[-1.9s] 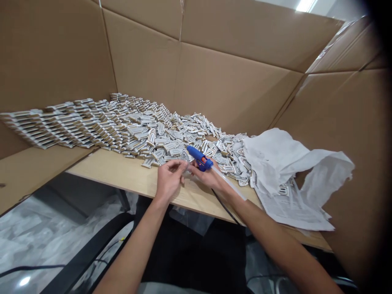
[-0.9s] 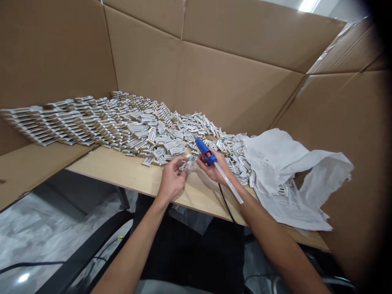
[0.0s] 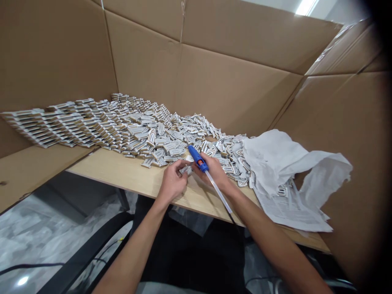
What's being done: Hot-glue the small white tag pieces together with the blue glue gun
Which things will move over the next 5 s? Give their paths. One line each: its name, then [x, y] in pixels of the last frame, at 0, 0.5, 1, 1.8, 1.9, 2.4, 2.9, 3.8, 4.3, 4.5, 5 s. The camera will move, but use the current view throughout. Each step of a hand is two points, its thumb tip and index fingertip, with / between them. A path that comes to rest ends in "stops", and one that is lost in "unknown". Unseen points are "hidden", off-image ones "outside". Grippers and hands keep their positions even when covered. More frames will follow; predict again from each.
blue hot glue gun: [198, 159] [196, 159] [199, 161] [198, 162] [198, 162] [197, 163] [193, 168] [202, 156] [199, 161] stops
small white slotted tag piece: [186, 169] [184, 167] [179, 162] [178, 163] [178, 163] [178, 162] [177, 163] [178, 164] [178, 167] stops
left hand: [188, 174]/[192, 164] [188, 172]/[189, 158] [183, 162]/[177, 161] [182, 163]/[175, 162] [182, 163]/[175, 162] [180, 165]/[175, 162] [180, 166]/[176, 163] [177, 160]/[176, 165] stops
right hand: [195, 167]/[199, 166] [196, 166]/[199, 166] [193, 164]/[200, 173] [190, 166]/[202, 173] [190, 166]/[202, 173] [189, 167]/[201, 173] [188, 173]/[195, 172] [196, 158]/[200, 171] [192, 164]/[200, 177] stops

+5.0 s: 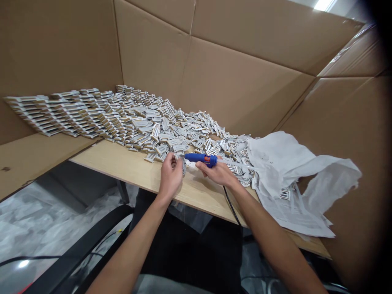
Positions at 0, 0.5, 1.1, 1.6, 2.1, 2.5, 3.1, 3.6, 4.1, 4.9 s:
blue hot glue gun: [202, 159] [202, 159] [198, 166] [207, 153] [212, 150] [214, 148] [219, 147] [215, 149] [200, 152] [200, 151]
small white slotted tag piece: [181, 163] [181, 163] [179, 160] [183, 159] [190, 160] [190, 156] hidden hidden hidden hidden
left hand: [181, 159]/[182, 161] [180, 159]/[182, 160] [180, 159]/[179, 164] [184, 158]/[181, 160] [192, 162]/[192, 161] [190, 158]/[185, 152] [181, 141]/[177, 137] [186, 171]/[186, 171] [187, 173]/[186, 173] [187, 174]/[187, 172]
right hand: [195, 163]/[203, 174] [194, 164]/[203, 173] [190, 172]/[201, 173] [197, 157]/[201, 162] [200, 155]/[205, 160] [202, 152]/[204, 156] [208, 145]/[209, 155] [204, 152]/[209, 155] [202, 162]/[201, 155] [200, 161]/[202, 154]

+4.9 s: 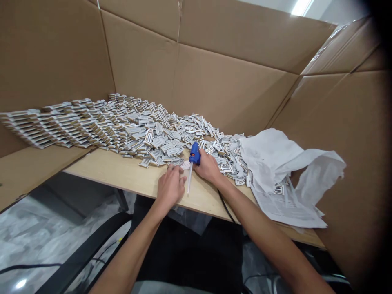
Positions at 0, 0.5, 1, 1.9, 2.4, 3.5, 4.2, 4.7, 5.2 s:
blue hot glue gun: [195, 154] [197, 153] [209, 147] [205, 150] [205, 150] hidden [199, 156] [201, 152] [197, 157]
small white slotted tag piece: hidden hidden [193, 157] [189, 164] [183, 166] [171, 165] [171, 165] [174, 165] [176, 165]
left hand: [182, 177]/[183, 175] [182, 176]/[183, 176] [179, 178]/[178, 174] [182, 175]/[182, 175] [183, 167]/[182, 167] [180, 166]/[174, 159] [181, 167]/[172, 159] [183, 167]/[179, 163] [183, 167]/[177, 163]
right hand: [195, 163]/[197, 156] [200, 162]/[200, 156] [199, 153]/[203, 152] [197, 161]/[198, 159] [193, 163]/[192, 159] unknown

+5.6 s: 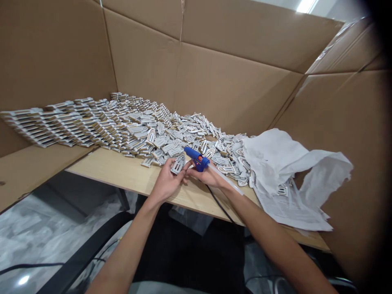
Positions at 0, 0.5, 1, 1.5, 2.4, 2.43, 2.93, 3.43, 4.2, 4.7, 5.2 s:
blue hot glue gun: [197, 158] [200, 156] [204, 152] [202, 154] [194, 160] [193, 160] [197, 157] [198, 157] [191, 164] stops
small white slotted tag piece: [178, 166] [180, 167] [177, 165] [183, 166] [182, 168] [182, 168] [182, 168] [175, 163] [171, 162] stops
left hand: [191, 168]/[180, 162] [191, 170]/[182, 164] [186, 169]/[178, 163] [186, 173]/[186, 164] [185, 170]/[189, 168] [185, 170]/[189, 168] [188, 170]/[189, 169] [181, 162]/[178, 164] [178, 167]/[176, 158] stops
right hand: [186, 171]/[186, 170] [189, 168]/[192, 169] [197, 162]/[200, 161] [193, 164]/[196, 164] [189, 170]/[196, 168] [188, 170]/[196, 168] [189, 165]/[199, 166] [191, 160]/[192, 168] [185, 168]/[189, 174] [185, 169]/[182, 169] [184, 171]/[183, 171]

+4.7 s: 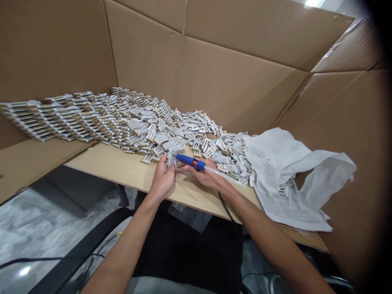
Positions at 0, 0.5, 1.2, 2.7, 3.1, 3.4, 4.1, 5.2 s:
blue hot glue gun: [191, 162] [190, 162] [197, 156] [197, 161] [196, 161] [194, 165] [204, 152] [213, 148]
small white slotted tag piece: [171, 159] [171, 159] [171, 158] [177, 166] [177, 166] [176, 165] [183, 162] [176, 146]
left hand: [178, 164]/[174, 155] [178, 164]/[174, 155] [180, 159]/[170, 158] [178, 162]/[178, 162] [177, 162]/[177, 163] [176, 162]/[177, 162] [186, 160]/[185, 162] [174, 138]/[176, 144]
right hand: [186, 166]/[182, 167] [184, 168]/[183, 169] [190, 162]/[197, 164] [191, 168]/[202, 175] [189, 169]/[200, 174] [186, 174]/[196, 174] [192, 161]/[198, 164] [204, 147]/[203, 152]

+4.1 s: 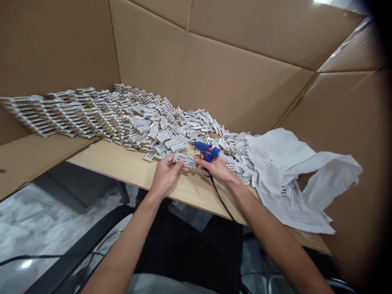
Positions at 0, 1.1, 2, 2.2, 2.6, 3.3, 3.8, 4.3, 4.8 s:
blue hot glue gun: [206, 151] [215, 147] [214, 148] [212, 148] [201, 156] [226, 149] [206, 152] [204, 153] [198, 160]
small white slotted tag piece: [184, 161] [178, 145] hidden hidden hidden hidden hidden hidden hidden
small white slotted tag piece: hidden hidden hidden hidden hidden [218, 161] [194, 159] [189, 163] [186, 166]
left hand: [188, 158]/[187, 160] [176, 136]/[178, 143] [181, 169]/[181, 168] [182, 170]/[182, 169] [190, 168]/[187, 167] [186, 168]/[186, 171] [193, 165]/[192, 165] [189, 162]/[191, 164] [193, 170]/[195, 160]
right hand: [194, 159]/[200, 163] [207, 145]/[205, 151] [205, 149]/[208, 157] [203, 151]/[206, 157] [188, 168]/[194, 167] [226, 158]/[224, 153] [194, 165]/[196, 160] [197, 158]/[201, 154] [195, 165]/[195, 158]

